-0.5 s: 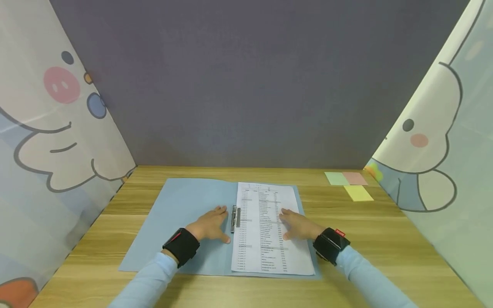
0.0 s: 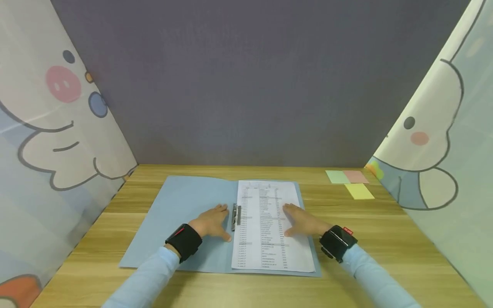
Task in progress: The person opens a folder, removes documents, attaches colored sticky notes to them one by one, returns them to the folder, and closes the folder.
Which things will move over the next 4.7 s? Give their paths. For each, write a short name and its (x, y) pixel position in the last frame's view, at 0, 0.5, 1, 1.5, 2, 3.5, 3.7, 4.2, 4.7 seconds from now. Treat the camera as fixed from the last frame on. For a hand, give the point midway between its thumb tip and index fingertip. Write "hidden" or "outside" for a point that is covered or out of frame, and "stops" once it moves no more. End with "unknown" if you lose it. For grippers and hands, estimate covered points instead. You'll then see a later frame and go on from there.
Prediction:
left hand: (228, 229) (229, 229) (229, 230) (228, 229) (230, 226) (236, 220) stops
right hand: (286, 223) (299, 205) (293, 213) (293, 220) stops

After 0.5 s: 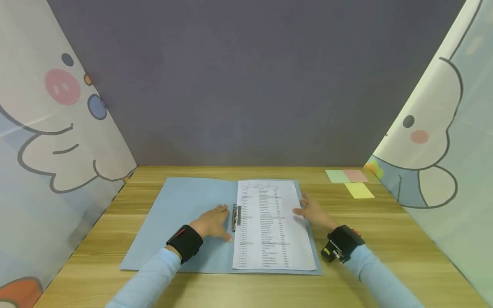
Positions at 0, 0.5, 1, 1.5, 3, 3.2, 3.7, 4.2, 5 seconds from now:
left hand: (229, 230) (229, 230) (228, 230) (230, 226) (236, 221) stops
right hand: (299, 205) (292, 213) (293, 220) stops

